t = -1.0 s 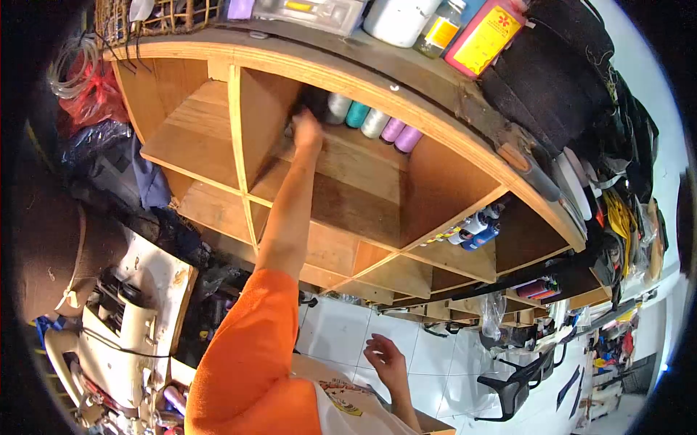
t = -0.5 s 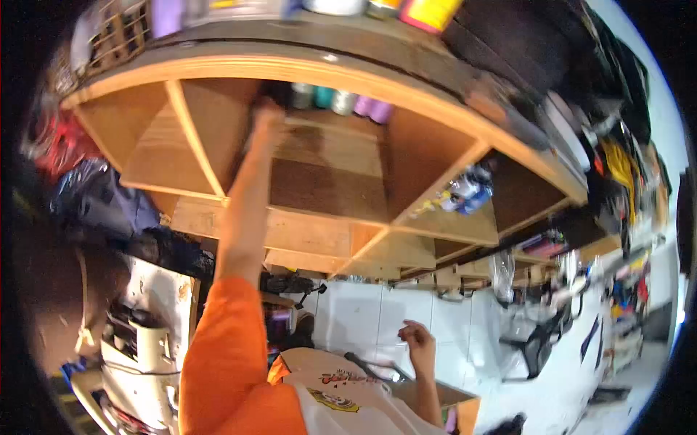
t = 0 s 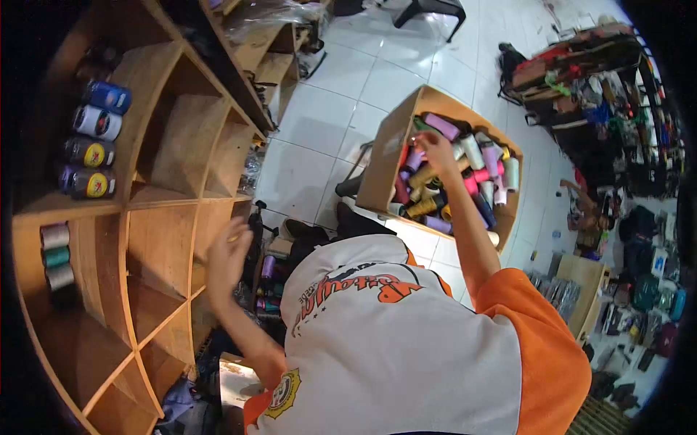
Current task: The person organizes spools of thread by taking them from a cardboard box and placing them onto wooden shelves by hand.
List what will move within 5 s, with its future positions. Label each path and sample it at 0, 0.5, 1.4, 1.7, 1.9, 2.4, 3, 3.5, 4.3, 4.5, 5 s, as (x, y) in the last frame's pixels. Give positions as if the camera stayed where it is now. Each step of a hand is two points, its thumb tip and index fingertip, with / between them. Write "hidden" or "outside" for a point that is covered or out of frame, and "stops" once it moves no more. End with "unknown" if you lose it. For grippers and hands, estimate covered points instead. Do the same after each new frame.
cream thread spool: hidden (383, 195) (401, 173) (346, 165) (278, 177) (62, 246) (64, 192) (59, 202) stops
light purple thread spool: (438, 225) (438, 225) (434, 227) (434, 207) (433, 189) (314, 204) (267, 211) (219, 226) (59, 241) (62, 225) (63, 221)
left hand: (247, 234)/(240, 220) (348, 233)/(336, 214) (411, 199)/(395, 169) (366, 191)/(352, 169) (307, 202)/(280, 178) (77, 248)/(63, 254) (70, 200)/(62, 208) (65, 210)/(59, 218) (60, 232)/(56, 239) (65, 215)/(58, 224) (67, 212)/(61, 222)
right hand: (418, 139)/(417, 139) (388, 197)/(383, 180) (430, 211)/(419, 205) (438, 216)/(421, 206) (444, 184)/(425, 171) (306, 215)/(279, 201) (245, 227)/(220, 209) (191, 245)/(164, 227) (169, 226)/(152, 205) (211, 199)/(201, 181) (247, 180)/(239, 167)

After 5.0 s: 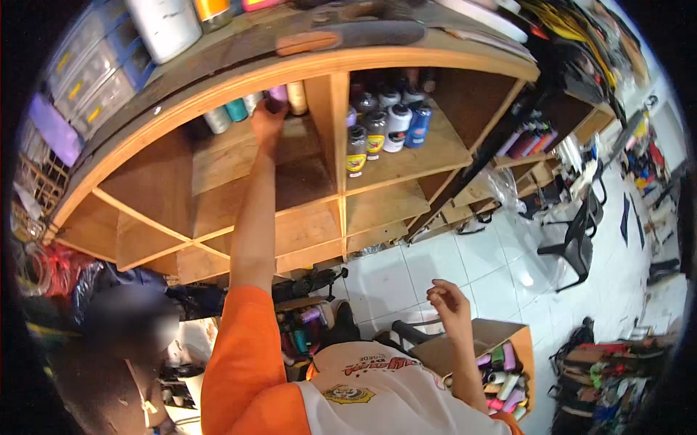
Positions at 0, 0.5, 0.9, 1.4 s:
left hand: (284, 107)/(270, 100) (400, 285)/(405, 282) (476, 357)/(480, 356) (487, 385)/(479, 390)
right hand: (432, 297)/(434, 284) (495, 375)/(495, 373) (462, 415)/(470, 402) (471, 412)/(489, 400)

